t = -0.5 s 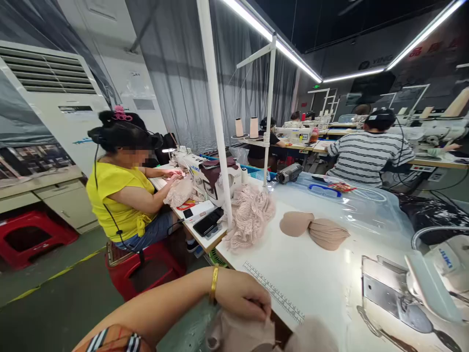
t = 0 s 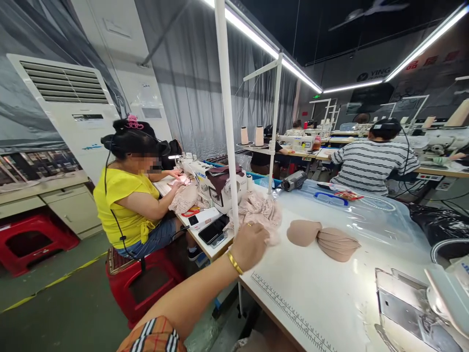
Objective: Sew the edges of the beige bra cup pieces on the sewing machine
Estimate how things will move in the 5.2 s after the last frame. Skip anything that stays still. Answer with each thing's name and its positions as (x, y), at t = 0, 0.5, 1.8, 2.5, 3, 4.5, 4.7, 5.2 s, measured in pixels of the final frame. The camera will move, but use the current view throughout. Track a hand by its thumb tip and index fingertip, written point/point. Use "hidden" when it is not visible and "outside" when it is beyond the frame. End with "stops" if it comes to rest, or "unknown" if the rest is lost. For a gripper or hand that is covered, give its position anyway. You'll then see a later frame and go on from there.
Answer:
beige lace cup piece: hidden outside (407, 346) outside (365, 331) (396, 302) (376, 298) (393, 307)
beige foam cup pad: (303, 232) (303, 232) (303, 232) (303, 232) (311, 221) hidden hidden hidden
left hand: (264, 244)/(268, 245) (345, 345)/(327, 340) (344, 283)/(374, 267) (418, 319)/(375, 307) (308, 229)/(315, 224) (369, 294)/(364, 291) (367, 317)/(364, 312) (392, 322)/(373, 309)

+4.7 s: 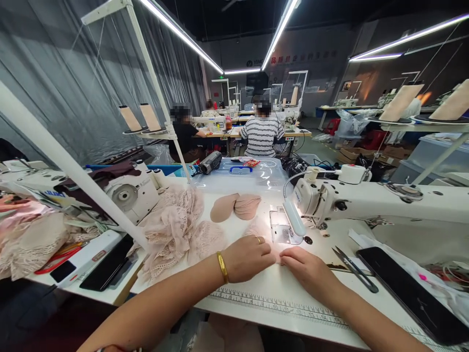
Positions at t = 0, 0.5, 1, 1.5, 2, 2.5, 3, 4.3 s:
beige lace cup piece: (270, 244) (279, 242) (277, 243) (279, 243) (281, 243) (288, 241) (290, 241) (288, 237)
left hand: (267, 263)/(265, 261) (280, 254)/(271, 252) (281, 253)/(276, 252) (283, 254)/(280, 252) (284, 253)/(282, 252) (287, 249)/(279, 249) (289, 242)/(283, 244) (275, 235)/(280, 234)
right hand: (289, 257)/(281, 262) (300, 249)/(286, 250) (303, 253)/(288, 256) (303, 252)/(290, 255) (304, 253)/(292, 256) (303, 247)/(292, 248) (304, 244)/(301, 252) (304, 243)/(305, 252)

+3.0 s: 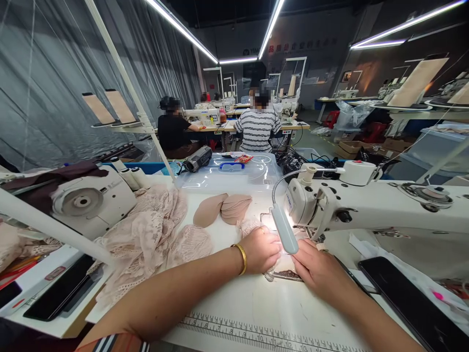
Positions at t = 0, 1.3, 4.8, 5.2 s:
beige lace cup piece: (281, 252) (280, 248) outside (287, 331)
beige foam cup pad: hidden hidden (281, 342) (283, 282)
left hand: (280, 255)/(273, 256) (265, 244)/(271, 243) (279, 319)/(286, 295) (268, 320)/(269, 321)

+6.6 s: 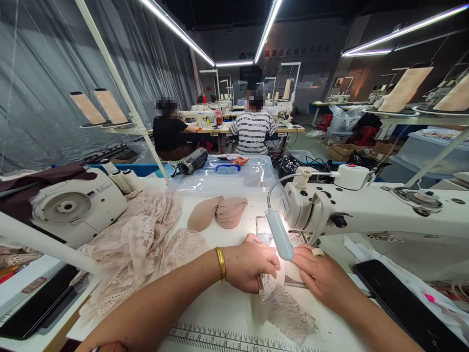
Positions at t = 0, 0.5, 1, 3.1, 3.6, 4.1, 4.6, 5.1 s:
beige lace cup piece: (284, 303) (283, 294) (280, 289) (281, 261) (290, 264) (287, 268) (286, 269) (283, 271)
beige foam cup pad: (281, 262) (278, 259) (277, 258) (279, 259) (288, 266) (286, 271) (285, 272) (283, 275)
left hand: (262, 286)/(266, 287) (254, 271)/(258, 276) (255, 263)/(256, 270) (274, 269)/(272, 261) (266, 274)/(263, 272) unknown
right hand: (305, 267)/(288, 268) (297, 277)/(282, 276) (301, 285)/(288, 289) (295, 271)/(280, 256) (313, 261)/(295, 253) (304, 264)/(288, 260) (305, 267)/(286, 257) (299, 271)/(289, 278)

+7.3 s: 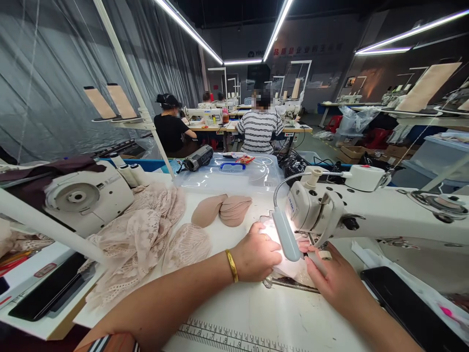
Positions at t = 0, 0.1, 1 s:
left hand: (269, 261)/(270, 263) (269, 261)/(271, 263) (281, 281)/(276, 283)

